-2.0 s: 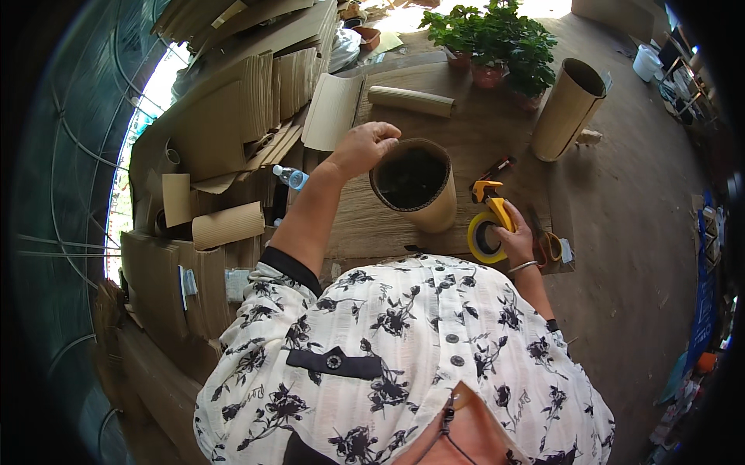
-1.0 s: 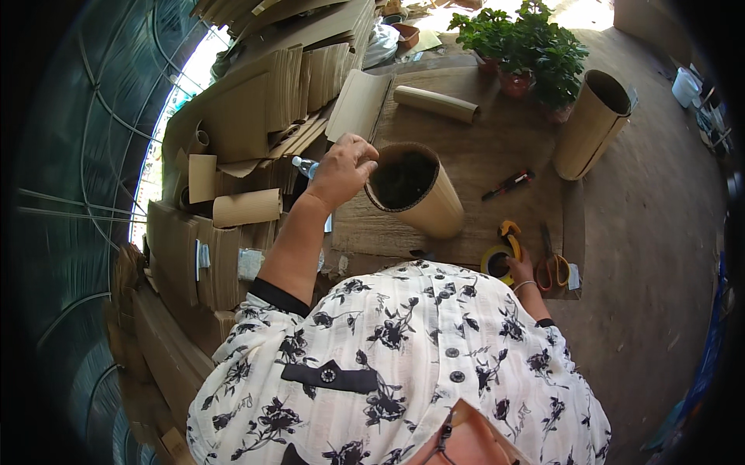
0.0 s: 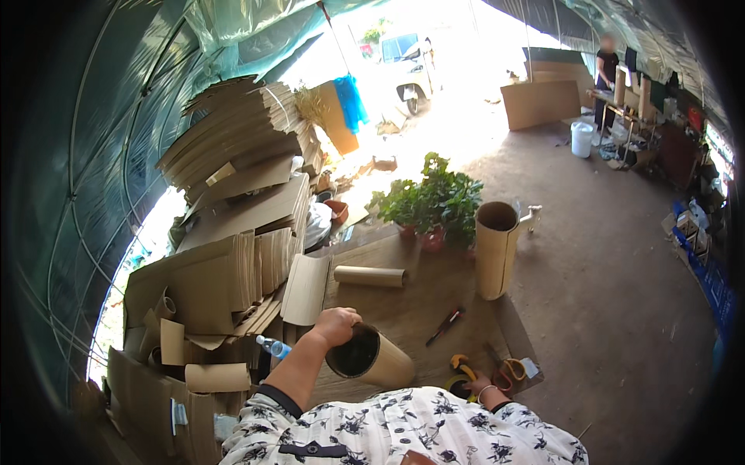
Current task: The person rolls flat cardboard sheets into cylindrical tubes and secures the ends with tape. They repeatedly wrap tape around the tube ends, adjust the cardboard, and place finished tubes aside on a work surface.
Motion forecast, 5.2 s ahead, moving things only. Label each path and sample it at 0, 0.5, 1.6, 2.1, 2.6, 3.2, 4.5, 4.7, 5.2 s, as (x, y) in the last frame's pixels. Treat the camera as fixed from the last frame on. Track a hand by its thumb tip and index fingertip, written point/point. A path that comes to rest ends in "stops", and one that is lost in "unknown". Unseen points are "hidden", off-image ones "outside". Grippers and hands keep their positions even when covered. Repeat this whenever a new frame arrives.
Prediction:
cardboard tube with plant inside: (370, 356) (366, 363) (355, 369) (355, 369) (351, 375) (343, 370) (307, 377) (308, 374) (307, 356)
yellow tape dispenser: (463, 377) (456, 360) (398, 364) (405, 377) (396, 369) (409, 386) (366, 383) (368, 384) (451, 373)
left hand: (356, 328)/(360, 324) (351, 347)/(349, 348) (359, 345)/(363, 350) (327, 392)/(324, 397) (349, 419)/(352, 401) (326, 401)/(330, 381) (307, 416)/(299, 393) (307, 409)/(299, 388) (298, 355)/(303, 352)
right hand: (460, 387)/(470, 373) (463, 363)/(466, 347) (413, 375)/(397, 346) (415, 380)/(404, 358) (408, 373)/(392, 352) (420, 387)/(401, 368) (371, 378)/(354, 376) (365, 378)/(351, 380) (453, 373)/(457, 368)

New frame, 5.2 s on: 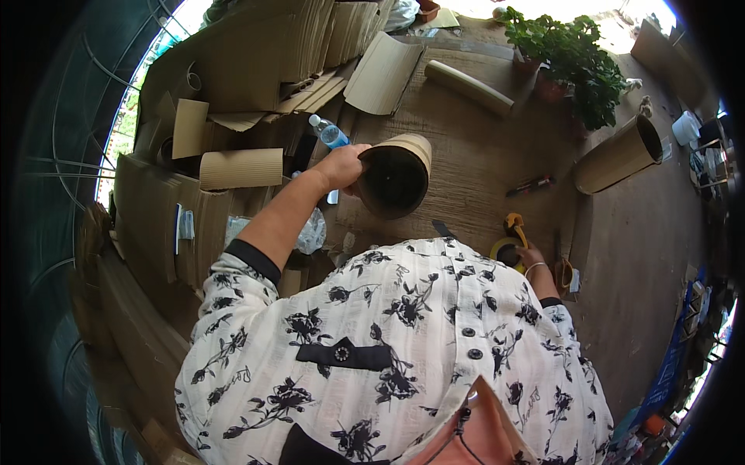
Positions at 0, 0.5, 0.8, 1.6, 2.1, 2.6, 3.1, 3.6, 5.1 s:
cardboard tube with plant inside: (397, 174) (427, 167) (437, 172) (484, 183) (486, 179) (482, 184) (455, 188) (406, 185) (388, 189)
yellow tape dispenser: (510, 243) (519, 242) (523, 261) stops
left hand: (373, 162)/(379, 157) (402, 147)/(399, 163) (417, 144)/(408, 145) (472, 160)/(464, 148) (473, 162)/(465, 143) (459, 174)/(442, 163) (429, 164)/(421, 132) (367, 157)/(375, 147) (392, 144)/(387, 121)
right hand: (513, 246)/(517, 240) (522, 231)/(528, 220) (482, 186)/(478, 167) (491, 172)/(493, 174) (522, 157)/(520, 136) (516, 193)/(519, 170) (498, 233)/(497, 227) (533, 269)/(533, 266) (448, 109)/(456, 103)

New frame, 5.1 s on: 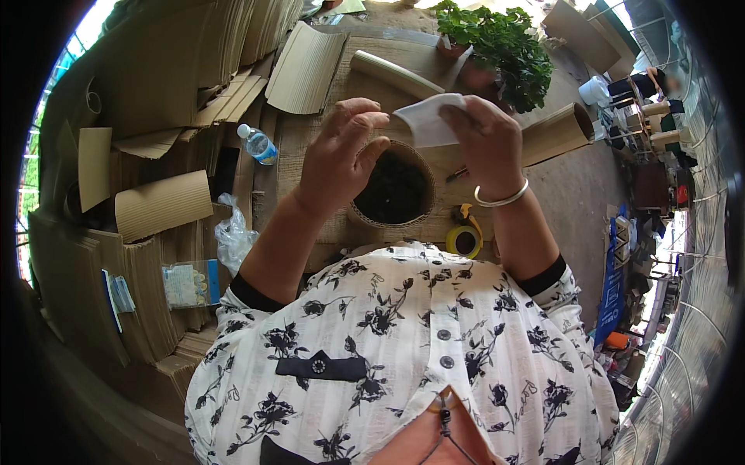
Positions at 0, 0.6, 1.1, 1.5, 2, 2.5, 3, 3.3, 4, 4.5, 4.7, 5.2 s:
cardboard tube with plant inside: (393, 186) (393, 186) (401, 196) (406, 197) (394, 190) (490, 164) (543, 173) (549, 162) stops
white label packet: (432, 120) (431, 146) (414, 157) (412, 142) (419, 149) (569, 132) (597, 174) (609, 166) stops
left hand: (389, 147)/(390, 124) (395, 173)/(402, 155) (393, 169)/(401, 162) (390, 167)/(403, 157) (388, 163)/(392, 151) (330, 185)/(329, 179) (350, 222)/(354, 211) (342, 250)/(343, 240) (324, 237)/(324, 232) (347, 185)/(346, 183) (346, 174)/(341, 156) (338, 172)/(329, 152)
right hand: (443, 112)/(447, 106) (445, 141)/(453, 138) (420, 159)/(432, 152) (416, 148)/(432, 148) (419, 230)/(424, 220) (533, 182)/(543, 187) (553, 192)/(559, 192) (520, 203)/(532, 188) (485, 275)/(497, 270) (428, 290)/(431, 289) (432, 208)/(433, 205) (436, 102)/(438, 107)

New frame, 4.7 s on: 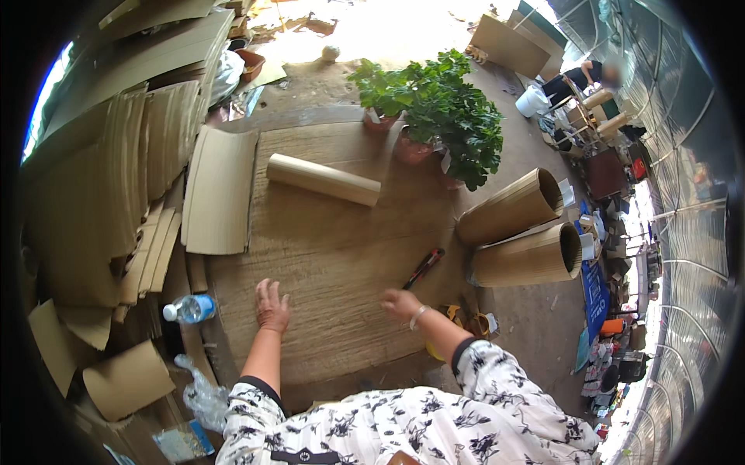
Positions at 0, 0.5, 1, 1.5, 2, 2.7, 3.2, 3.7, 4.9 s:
curled corrugated cardboard sheet: (324, 179) (292, 174) (277, 171) (306, 184) (320, 265) (338, 276) (323, 310) (319, 316) (274, 288)
left hand: (287, 298)/(276, 282) (277, 297)/(262, 280) (275, 295)/(260, 280) (276, 294)/(262, 280) (281, 276)/(289, 268) (285, 326)/(278, 307) (273, 316)/(272, 312) (325, 327)/(321, 323) (298, 296)/(285, 282)
right hand: (381, 303)/(380, 299) (349, 189)/(353, 193) (319, 209)/(326, 189) (317, 228)/(316, 208) (358, 302)/(357, 304) (374, 267)/(372, 263) (374, 331)/(351, 329) (355, 328)/(346, 324) (231, 257)/(223, 235)

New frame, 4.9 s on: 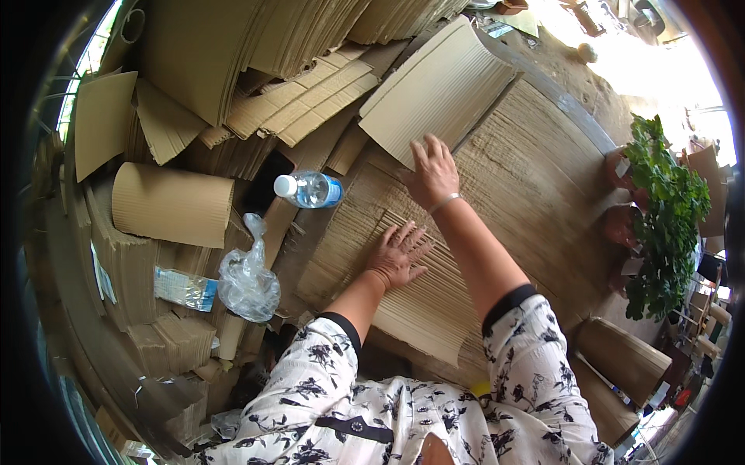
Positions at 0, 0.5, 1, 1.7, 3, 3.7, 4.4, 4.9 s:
curled corrugated cardboard sheet: (419, 291) (416, 292) (430, 294) (416, 288) (416, 294) (390, 290) (381, 301) (392, 301)
corrugated cardboard sheet: (438, 93) (435, 92) (529, 153) (497, 220) (547, 233) stops
corrugated cardboard sheet: hidden hidden (443, 95) (443, 95) (443, 95) (468, 102) (429, 271) (437, 244)
left hand: (424, 268)/(428, 244) (424, 270)/(428, 245) (426, 264)/(431, 240) (415, 262)/(423, 236) (420, 265)/(425, 240) (406, 264)/(412, 240) (407, 254)/(402, 229) (391, 285)/(389, 268)
right hand: (402, 174)/(415, 145) (386, 149)/(399, 118) (512, 168)/(516, 150) (520, 259)/(555, 240) (391, 133)/(409, 99) (409, 136)/(437, 112) (446, 356)/(444, 341) (444, 318)/(440, 292)

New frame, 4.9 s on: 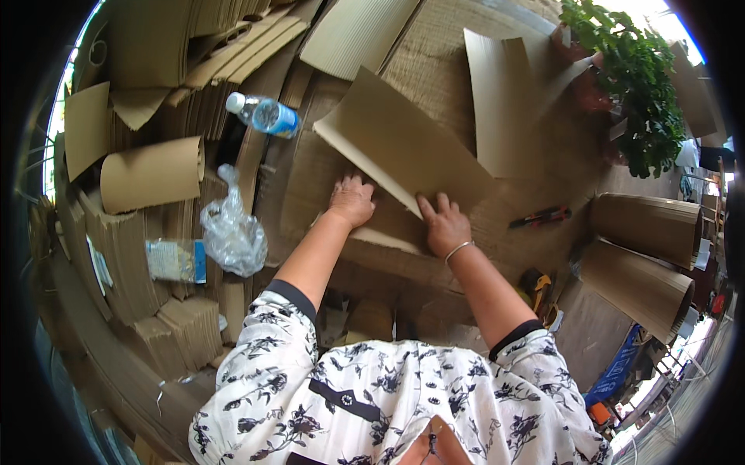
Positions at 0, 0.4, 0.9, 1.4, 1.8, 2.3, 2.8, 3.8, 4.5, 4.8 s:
curled corrugated cardboard sheet: (384, 230) (383, 244) (375, 244) (368, 258) (366, 261) (365, 250) (359, 159) (362, 22) stops
corrugated cardboard sheet: (504, 105) (504, 105) (504, 105) (504, 105) (504, 105) (504, 105) (504, 105) (504, 105) (509, 88) (465, 133)
corrugated cardboard sheet: (402, 145) (400, 152) (391, 159) (412, 163) (411, 171) (412, 171) (443, 188) (416, 176) (412, 193) (397, 199)
left hand: (373, 206)/(368, 192) (371, 252)/(378, 241) (341, 273)/(354, 268) (338, 290)/(348, 278) (330, 230)/(332, 202) (282, 235)/(290, 226) (300, 202)/(294, 192) (372, 217)/(391, 192) (384, 222)/(400, 215) (388, 231)/(400, 223)
right hand: (435, 222)/(422, 196) (442, 227)/(429, 201) (453, 232)/(439, 205) (459, 232)/(444, 205) (452, 236)/(445, 212) (458, 236)/(443, 213) (452, 242)/(441, 217) (455, 239)/(450, 220) (507, 152)/(505, 133) (492, 224)/(483, 204)

